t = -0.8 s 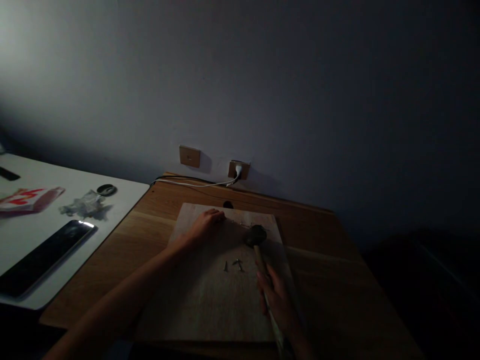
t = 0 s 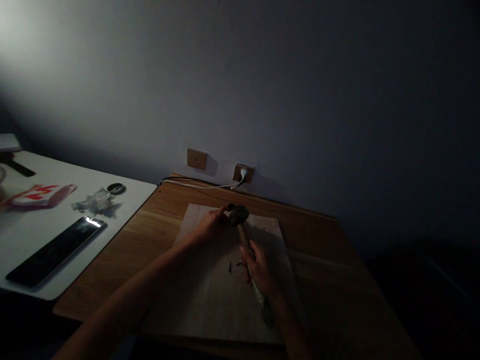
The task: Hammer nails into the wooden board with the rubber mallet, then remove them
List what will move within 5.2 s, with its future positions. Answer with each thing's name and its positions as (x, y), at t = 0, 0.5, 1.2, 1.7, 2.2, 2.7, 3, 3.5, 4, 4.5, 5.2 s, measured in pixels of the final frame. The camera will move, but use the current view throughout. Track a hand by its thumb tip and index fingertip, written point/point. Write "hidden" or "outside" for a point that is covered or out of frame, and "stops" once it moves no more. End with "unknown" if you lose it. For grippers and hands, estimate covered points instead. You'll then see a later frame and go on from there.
rubber mallet with black head: (248, 251) (266, 272) (268, 275) (267, 274) (265, 273) (239, 247) (240, 249) (271, 277) (271, 278) (270, 277) (231, 247)
small metal nail: (239, 263) (237, 235) (223, 219) stops
small metal nail: (244, 268) (244, 268) (244, 268) (244, 268) (244, 268) hidden hidden hidden (215, 217) stops
left hand: (223, 223)/(230, 211) (234, 245)/(236, 240) (217, 220)/(224, 219) (216, 221)/(222, 223) (218, 221)/(222, 224) (216, 222)/(223, 215) (216, 223)/(223, 210) (245, 275)/(242, 277) (214, 218)/(217, 219) (211, 220)/(215, 221) (209, 222)/(217, 208)
right hand: (240, 246)/(240, 250) (257, 263)/(257, 267) (260, 267)/(258, 269) (260, 267)/(258, 272) (256, 265)/(255, 270) (230, 242)/(232, 250) (231, 244)/(233, 250) (265, 270)/(264, 266) (264, 272)/(261, 269) (264, 272)/(260, 272) (222, 242)/(224, 249)

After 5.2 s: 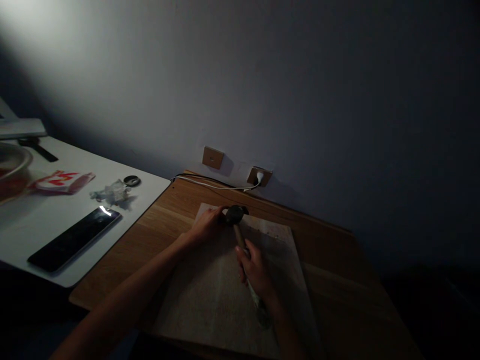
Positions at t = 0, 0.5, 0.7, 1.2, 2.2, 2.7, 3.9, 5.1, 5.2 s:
rubber mallet with black head: (245, 252) (273, 281) (275, 286) (274, 284) (235, 249) (242, 258) (312, 309) stops
square wooden board: (241, 272) (241, 272) (241, 272) (241, 272) (241, 272) (241, 272) (238, 277) (329, 297) (329, 296)
left hand: (221, 223)/(230, 209) (243, 275)/(247, 280) (244, 289)/(240, 291) (215, 219)/(220, 218) (214, 222)/(221, 208) (214, 221)/(221, 209) (192, 247)/(196, 232) (308, 327)/(312, 296) (308, 332)/(313, 303)
right hand: (237, 246)/(237, 253) (264, 277)/(261, 272) (265, 280)/(260, 274) (265, 279)/(260, 274) (228, 242)/(230, 251) (235, 252)/(236, 262) (274, 312)/(272, 299) (416, 359)/(415, 346) (420, 359)/(420, 351)

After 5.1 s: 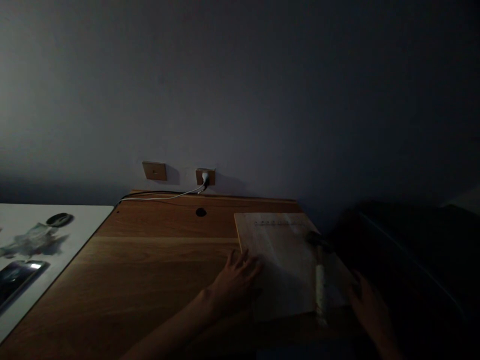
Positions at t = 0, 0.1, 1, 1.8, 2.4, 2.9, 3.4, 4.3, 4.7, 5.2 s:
square wooden board: (286, 261) (286, 261) (213, 274) (217, 272) stops
small metal nail: (269, 223) (269, 223) (269, 223) (269, 223) (269, 223) (269, 223) (203, 219) hidden hidden hidden
small metal nail: (263, 223) (263, 223) (263, 223) (263, 223) (263, 223) (195, 227) hidden hidden hidden hidden
small metal nail: (257, 223) (257, 223) (257, 223) (189, 228) (192, 215) hidden hidden hidden hidden hidden
small metal nail: (292, 224) (292, 224) (292, 224) (292, 224) (292, 224) (237, 228) hidden hidden hidden hidden
left hand: (262, 293)/(264, 266) (263, 297)/(266, 272) (162, 295)/(174, 279) (182, 239)/(189, 233) (189, 217)/(189, 216) (193, 229)/(197, 228) (198, 211)/(199, 217) (204, 226)/(204, 229) (207, 221)/(208, 226) (216, 223)/(213, 224)
right hand: (346, 280)/(347, 272) (349, 279)/(351, 273) (271, 295)/(255, 277) (256, 246)/(246, 240) (256, 210)/(253, 211) (235, 228)/(238, 230) (241, 212)/(239, 219) (237, 209)/(235, 217) (220, 228)/(222, 228) (232, 215)/(232, 222)

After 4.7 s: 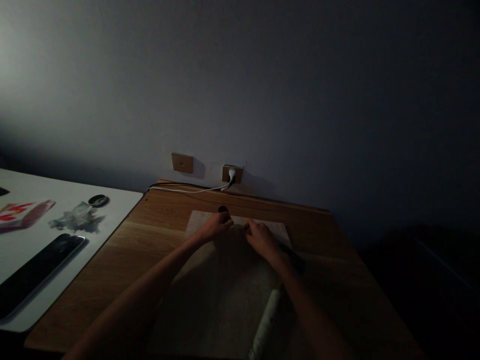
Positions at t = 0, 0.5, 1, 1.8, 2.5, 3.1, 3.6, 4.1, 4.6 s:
square wooden board: (237, 278) (237, 278) (237, 278) (237, 278) (235, 279) (182, 267) (164, 258) (202, 275) (225, 283)
left hand: (230, 221)/(230, 226) (239, 225)/(235, 226) (243, 230)/(248, 236) (245, 259)/(243, 263) (178, 286)/(189, 270) (127, 271)/(133, 258) (109, 262)/(110, 249) (143, 288)/(147, 269) (176, 283)/(182, 272)
right hand: (243, 231)/(245, 231) (259, 220)/(258, 227) (240, 236)/(236, 238) (275, 256)/(270, 250) (301, 300)/(300, 289) (244, 290)/(243, 278) (220, 290)/(216, 274) (264, 286)/(264, 277) (274, 293)/(274, 279)

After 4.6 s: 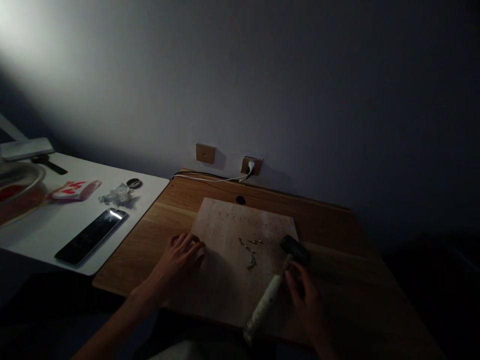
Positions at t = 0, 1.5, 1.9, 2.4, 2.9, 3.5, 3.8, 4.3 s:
left hand: (201, 255)/(205, 247) (243, 275)/(246, 242) (240, 247)/(238, 238) (239, 243)/(244, 240) (236, 243)/(243, 243) (236, 242)/(243, 242) (236, 242)/(243, 242) (237, 238)/(242, 239)
right hand: (288, 274)/(288, 264) (279, 273)/(278, 257) (275, 272)/(275, 259) (276, 271)/(275, 259) stops

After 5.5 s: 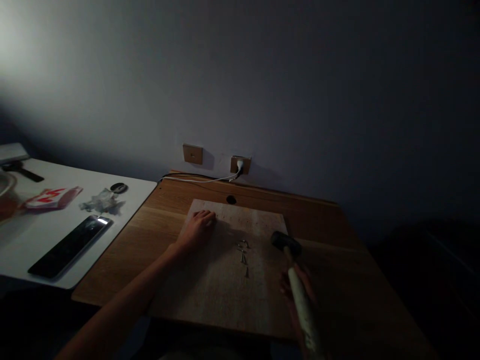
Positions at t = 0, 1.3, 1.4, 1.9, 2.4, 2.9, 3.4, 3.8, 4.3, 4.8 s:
rubber mallet with black head: (294, 277) (273, 256) stops
right hand: (293, 265)/(287, 263) (264, 251)/(267, 237) (264, 252)/(267, 236) (267, 254)/(269, 235) (265, 255)/(269, 239) stops

